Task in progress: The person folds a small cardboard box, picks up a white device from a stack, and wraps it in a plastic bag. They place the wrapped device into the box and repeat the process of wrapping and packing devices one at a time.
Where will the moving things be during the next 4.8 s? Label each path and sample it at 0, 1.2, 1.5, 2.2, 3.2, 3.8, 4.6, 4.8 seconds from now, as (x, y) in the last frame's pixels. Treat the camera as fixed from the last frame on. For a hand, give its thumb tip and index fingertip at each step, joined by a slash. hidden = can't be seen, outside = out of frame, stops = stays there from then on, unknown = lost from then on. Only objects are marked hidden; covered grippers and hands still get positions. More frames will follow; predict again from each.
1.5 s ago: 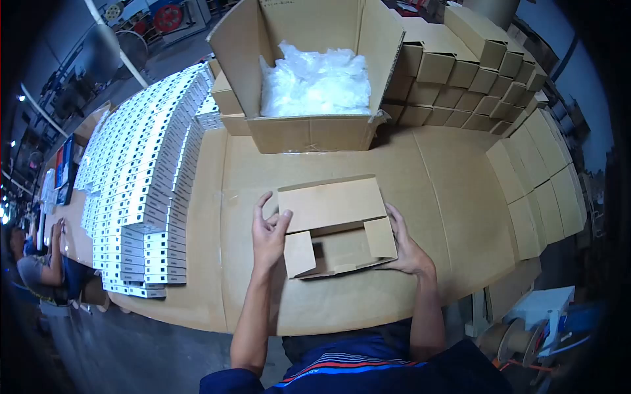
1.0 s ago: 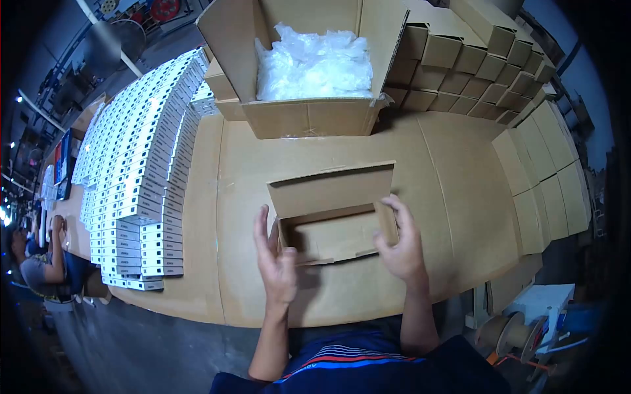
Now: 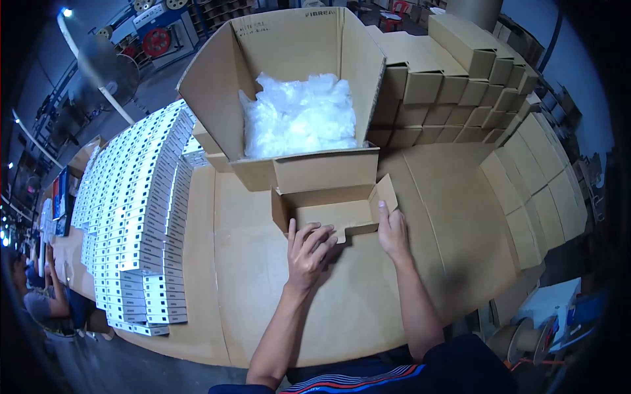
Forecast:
small cardboard box: (330, 205) (329, 188) stops
white square device: hidden (123, 273) (134, 284) (227, 231) (287, 62) (314, 33) (320, 210) (319, 237)
clear plastic bag: hidden hidden hidden hidden (273, 84) (286, 49) (271, 216) (302, 254)
left hand: (334, 247)/(334, 240) (149, 290)/(126, 276) (148, 291)/(133, 279) (238, 274)/(219, 262) (266, 67)/(257, 63) (241, 55)/(244, 41) (241, 224)/(251, 244) (261, 261)/(280, 278)
right hand: (382, 201)/(379, 205) (163, 274)/(133, 263) (157, 269)/(132, 261) (236, 236)/(223, 235) (289, 81)/(290, 72) (310, 42)/(313, 42) (301, 263)/(313, 216) (308, 266)/(316, 251)

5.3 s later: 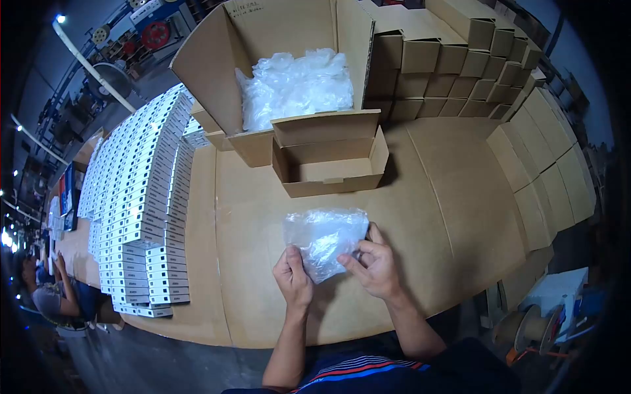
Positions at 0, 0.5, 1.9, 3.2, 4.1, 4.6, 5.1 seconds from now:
white square device: (337, 235) (347, 232) (373, 210) (313, 232) (325, 249) (325, 250) (315, 258)
clear plastic bag: (324, 240) (331, 247) (333, 255) (329, 258) (324, 245) (324, 247) (315, 256)
left hand: (289, 247)/(306, 257) (328, 238)/(317, 223) (337, 267)/(328, 253) (293, 246)/(302, 232) (302, 246)/(300, 219) (306, 240)/(320, 240) (284, 246)/(298, 245)
right hand: (336, 256)/(341, 251) (342, 258)/(354, 252) (397, 218)/(408, 187) (346, 236)/(356, 207) (344, 238)/(349, 233) (341, 241)/(335, 239) (324, 261)/(323, 244)

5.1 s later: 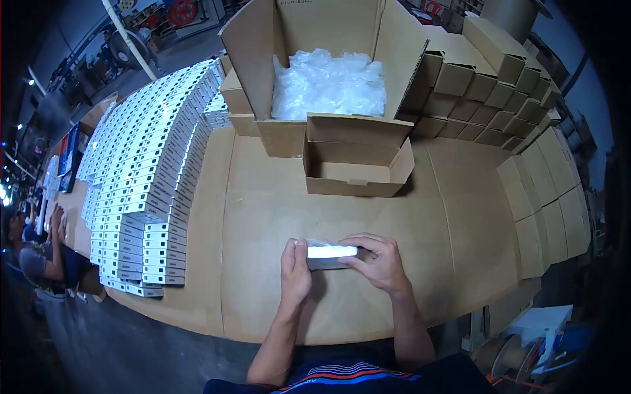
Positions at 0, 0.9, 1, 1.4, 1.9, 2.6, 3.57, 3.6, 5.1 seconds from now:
white square device: (331, 256) (393, 155) (397, 153) (395, 159) stops
clear plastic bag: (330, 254) (393, 152) (396, 150) (396, 156) stops
white square device: hidden hidden hidden hidden hidden (117, 275) (235, 250) (246, 241) (342, 191)
left hand: (299, 240)/(311, 242) (323, 212)/(316, 172) (328, 210)/(319, 171) (328, 215)/(318, 177) (281, 244)/(252, 206) (131, 276)/(104, 278) (247, 283)/(219, 279) (248, 278)/(223, 273) (315, 241)/(304, 227)
right hand: (341, 260)/(343, 243) (397, 178)/(406, 171) (399, 168)/(406, 161) (398, 165)/(404, 165) (407, 171)/(418, 155) (134, 276)/(108, 263) (240, 266)/(226, 260) (253, 258)/(238, 255) (339, 236)/(343, 215)

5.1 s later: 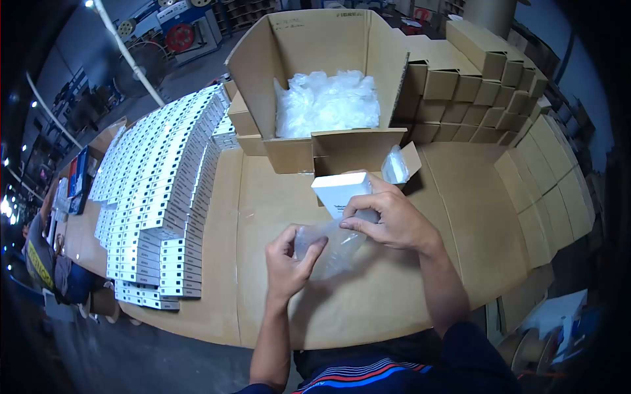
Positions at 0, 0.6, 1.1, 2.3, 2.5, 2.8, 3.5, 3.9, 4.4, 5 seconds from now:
white square device: (343, 194) (369, 235) (368, 248) (355, 233) (343, 236) (342, 240) (336, 241) (340, 254) (343, 254) (342, 259)
clear plastic bag: (330, 246) (339, 252) (345, 268) (341, 269) (340, 270) (339, 270) (334, 256) (339, 249) (343, 251) (341, 255)
left hand: (323, 242)/(312, 231) (324, 248)/(288, 236) (324, 237)/(325, 249) (351, 275)/(339, 257) (349, 275)/(336, 254) (348, 276)/(334, 250) (309, 254)/(319, 245) (309, 251)/(314, 232) (337, 253)/(338, 247) (316, 245)/(334, 252)
right hand: (343, 234)/(346, 215) (355, 257)/(365, 251) (361, 269)/(366, 262) (371, 241)/(368, 220) (364, 240)/(351, 240) (366, 235)/(345, 231) (361, 244)/(363, 237) (368, 245)/(366, 240) (363, 243)/(360, 239) (357, 256)/(353, 244)

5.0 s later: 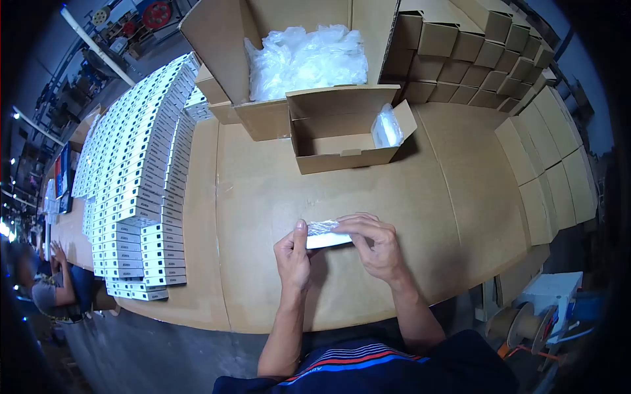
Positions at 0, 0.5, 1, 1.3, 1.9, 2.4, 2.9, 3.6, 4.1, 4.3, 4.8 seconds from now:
white square device: (327, 236) (331, 240) (334, 241) (334, 236) (380, 123) (376, 130) stops
clear plastic bag: (326, 232) (326, 238) (331, 242) (332, 237) (378, 120) (375, 128) stops
white square device: hidden hidden hidden hidden hidden hidden hidden (123, 223) (134, 229) (132, 239) (312, 143)
left hand: (298, 222)/(319, 228) (301, 229)/(299, 206) (329, 251)/(329, 235) (332, 245)/(331, 224) (318, 191)/(303, 155) (313, 193)/(302, 157) (234, 260)/(201, 237) (138, 238)/(119, 220) (134, 241)/(127, 230) (140, 256)/(132, 244) (291, 181)/(270, 163)
right hand: (344, 235)/(339, 221) (343, 250)/(342, 232) (346, 249)/(342, 228) (358, 244)/(354, 231) (386, 135)/(391, 128) (382, 138)/(384, 135) (364, 157)/(391, 129) (160, 216)/(132, 202) (160, 211)/(135, 199) (163, 213)/(131, 180) (318, 150)/(303, 153)

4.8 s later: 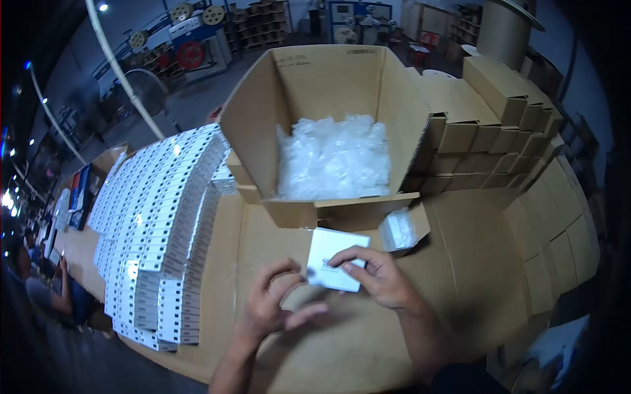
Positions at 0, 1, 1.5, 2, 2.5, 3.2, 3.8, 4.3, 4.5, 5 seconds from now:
white square device: (337, 260) (351, 92) (326, 184) (346, 320) (351, 318) (359, 318) (377, 314) (370, 317) (360, 321) (373, 329)
clear plastic bag: hidden (306, 108) (302, 212) (323, 308) (324, 339) (344, 332) (342, 310) (338, 314) (323, 326) (340, 348)
left hand: (317, 294)/(301, 281) (284, 96)/(280, 99) (278, 203)/(271, 203) (296, 319)/(295, 328) (313, 341)/(299, 323) (340, 339)/(336, 335) (314, 322)/(300, 304) (334, 340)/(322, 315) (339, 337)/(329, 321) (338, 344)/(332, 333)
right hand: (341, 266)/(328, 267) (329, 107)/(350, 90) (326, 209)/(332, 199) (330, 334)/(334, 318) (349, 333)/(355, 325) (356, 337)/(361, 328) (364, 325)/(369, 321) (361, 329)/(366, 326) (360, 336)/(359, 331) (388, 335)/(402, 320)

